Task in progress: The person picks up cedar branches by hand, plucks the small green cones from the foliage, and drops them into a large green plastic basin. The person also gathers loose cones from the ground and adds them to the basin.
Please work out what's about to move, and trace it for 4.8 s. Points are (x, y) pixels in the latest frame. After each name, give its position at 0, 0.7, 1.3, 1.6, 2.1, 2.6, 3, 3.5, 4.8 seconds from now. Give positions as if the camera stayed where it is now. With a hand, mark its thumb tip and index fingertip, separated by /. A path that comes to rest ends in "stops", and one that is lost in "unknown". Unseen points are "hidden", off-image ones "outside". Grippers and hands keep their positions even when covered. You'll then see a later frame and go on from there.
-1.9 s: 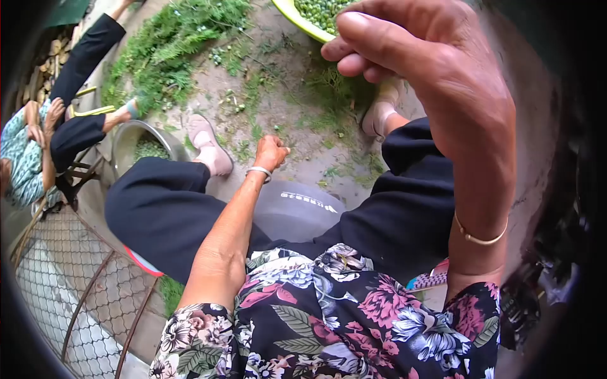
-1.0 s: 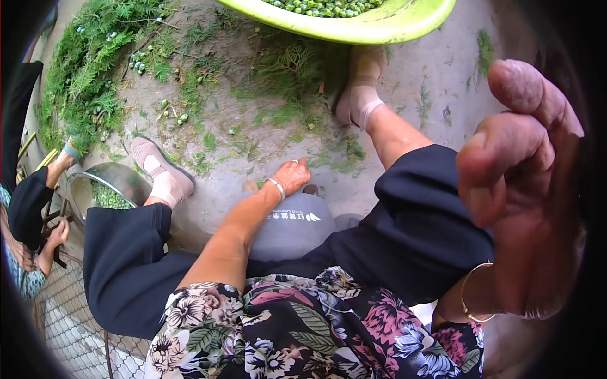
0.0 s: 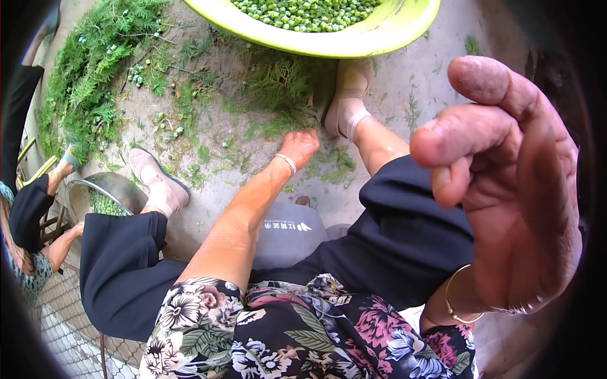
small cedar sprig with cones: (281, 176) (216, 210) (191, 231) (194, 165) hidden hidden hidden hidden hidden
few loose green cones: (175, 130) (175, 130) (175, 130) (175, 130) (175, 130) (175, 130) (175, 130) (175, 129) (155, 123)
left hand: (307, 145)/(308, 140) (198, 218)/(206, 188) (201, 214)/(206, 191) (184, 158)/(191, 145) outside (223, 148)/(221, 146) (206, 142)/(206, 137) (183, 127)/(178, 131) (163, 122)/(155, 123)
right hand: (561, 102)/(460, 71) (248, 224)/(256, 204) (201, 267)/(214, 242) (244, 270)/(242, 258) (263, 250)/(257, 240) (292, 222)/(236, 185) (272, 208)/(229, 145) (271, 212)/(230, 152) (257, 209)/(219, 159)

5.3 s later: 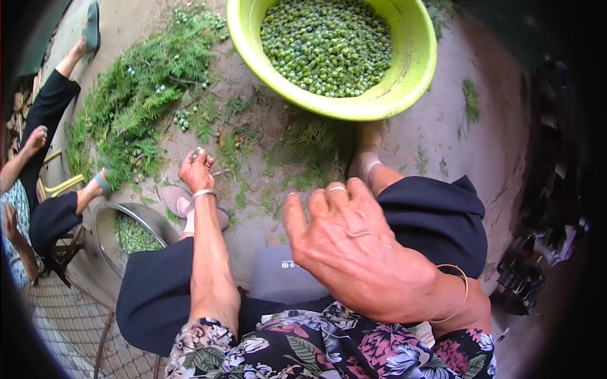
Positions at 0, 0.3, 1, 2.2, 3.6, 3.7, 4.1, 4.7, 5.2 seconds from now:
large green plastic basin: (330, 45) (330, 45) (338, 31) (339, 42) stops
few loose green cones: (197, 153) (266, 66) hidden hidden hidden hidden hidden hidden hidden
bunch of cedar leaf scraps: hidden hidden hidden (376, 69) hidden hidden hidden (384, 83) (385, 77)
left hand: (205, 149)/(199, 148) (255, 75)/(241, 58) (320, 86)/(316, 88) (356, 52)/(357, 51) (373, 66)/(380, 51) (371, 69)/(379, 54) (369, 71)/(365, 73) (316, 30)/(319, 23) (306, 19)/(305, 21)
right hand: (330, 232)/(313, 198) (326, 250)/(331, 236) (382, 68)/(384, 67) (380, 69)/(377, 69) (380, 62)/(374, 61) (376, 66)/(371, 65) (370, 74)/(369, 81) (383, 70)/(375, 69) (386, 64)/(378, 68)

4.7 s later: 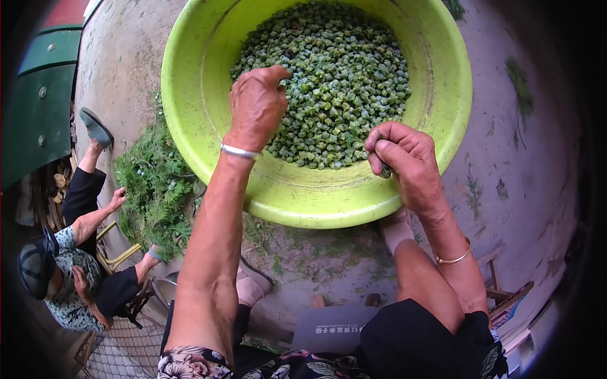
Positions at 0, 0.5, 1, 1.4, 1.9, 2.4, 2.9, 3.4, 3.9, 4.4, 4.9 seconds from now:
bunch of cedar leaf scraps: (385, 169) (384, 159) (393, 139) (391, 143) (388, 147) (385, 150) (394, 150) (363, 162) (477, 151) hidden hidden
small cedar sprig: hidden hidden hidden hidden hidden hidden hidden hidden (359, 144) (359, 150) (360, 159)
left hand: (283, 91)/(284, 78) (266, 79)/(267, 82) (373, 153)/(375, 137) (309, 54)/(312, 51) (321, 61)/(319, 57) (370, 130)/(369, 125) (380, 161)/(390, 152) (365, 139)/(360, 140) (292, 109)/(289, 91) (347, 142)/(350, 140) (354, 168)/(353, 171)
right hand: (381, 144)/(368, 147) (383, 131)/(371, 143) (374, 128)/(370, 129) (365, 141)/(364, 145) (376, 126)/(374, 127) (387, 124)/(372, 135) (392, 120)/(381, 133) (369, 155)/(371, 159) (479, 135)/(472, 129) (470, 135)/(480, 141) (420, 155)/(429, 143)

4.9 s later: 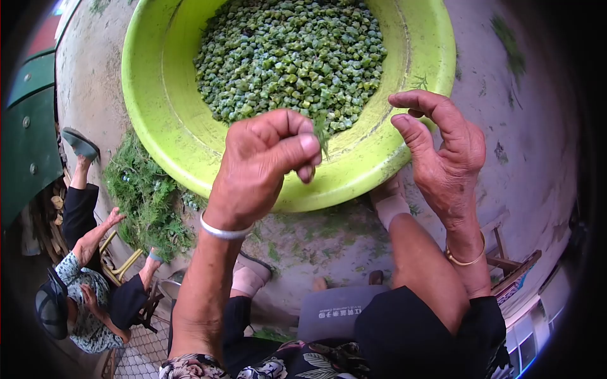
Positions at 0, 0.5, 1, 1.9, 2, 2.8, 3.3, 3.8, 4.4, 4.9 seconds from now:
large green plastic basin: (288, 72) (267, 111) (277, 83) (266, 105) stops
cluster of green cones: (191, 201) (191, 201) (191, 201) (191, 201) (191, 201) (188, 201) (191, 196) (198, 210) (265, 205) (278, 206)
left hand: (315, 141)/(316, 145) (271, 211)/(273, 190) (344, 178)/(349, 169) (256, 185)/(253, 178) (243, 192)/(242, 187) (192, 201)/(180, 206) (191, 194)/(180, 195) (181, 212)/(187, 203) (215, 198)/(261, 186) (230, 193)/(283, 186)
right hand: (397, 117)/(406, 102) (349, 183)/(327, 160) (426, 97)/(392, 66) (325, 194)/(306, 178) (325, 196)/(304, 178) (322, 189)/(301, 176) (324, 188)/(301, 178) (329, 189)/(304, 178) (277, 197)/(269, 180) (306, 173)/(299, 167)

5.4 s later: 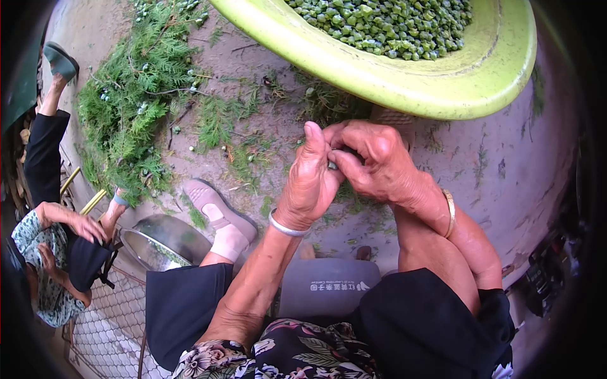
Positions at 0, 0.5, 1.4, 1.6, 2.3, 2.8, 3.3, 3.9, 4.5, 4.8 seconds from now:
cluster of green cones: (332, 164) (325, 148) (305, 146) hidden hidden hidden hidden hidden hidden hidden
handful of green cones: (176, 129) (176, 129) (176, 129) (176, 129) (176, 129) (176, 129) (176, 129) (175, 131) (234, 150) (328, 148)
left hand: (305, 124)/(363, 134) (267, 122)/(333, 121) (328, 145)/(321, 132) (345, 154)/(341, 146) (273, 91)/(274, 87) (304, 97)/(300, 90) (264, 127)/(259, 112) (173, 134)/(173, 135) (221, 139)/(218, 134) (330, 146)/(326, 136)
right hand: (335, 160)/(336, 148) (354, 143)/(351, 130) (362, 144)/(359, 142) (363, 146)/(359, 144) (357, 161)/(361, 160) (358, 158)/(357, 151) (360, 153)/(359, 146) (359, 149)/(356, 141) (333, 163)/(337, 139) (332, 162)/(340, 152)

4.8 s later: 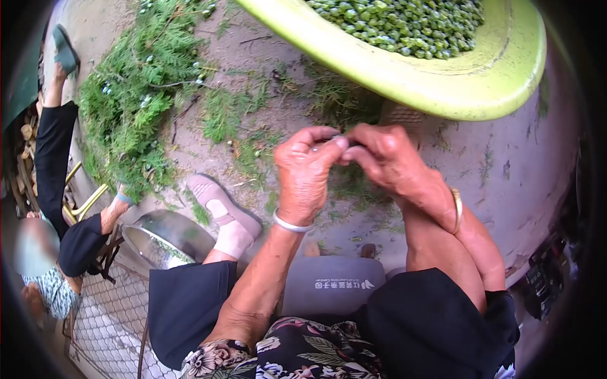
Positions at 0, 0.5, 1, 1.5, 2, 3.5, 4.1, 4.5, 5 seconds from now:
cedar branch: hidden hidden hidden hidden hidden (174, 111) (73, 226) hidden hidden
handful of green cones: (340, 144) (262, 180) (257, 168) (254, 159) (208, 134) hidden hidden hidden hidden
left hand: (342, 142)/(338, 132) (257, 172)/(266, 168) (223, 151)/(222, 149) (257, 158)/(254, 155) (203, 139)/(209, 112) (177, 131)/(172, 122) (48, 227)/(58, 211) unknown
right hand: (344, 159)/(352, 149) (363, 143)/(364, 140) (366, 140)/(367, 138) (366, 141)/(367, 135) (370, 144)/(370, 138) (371, 148)/(370, 131) (402, 224)/(394, 198) unknown

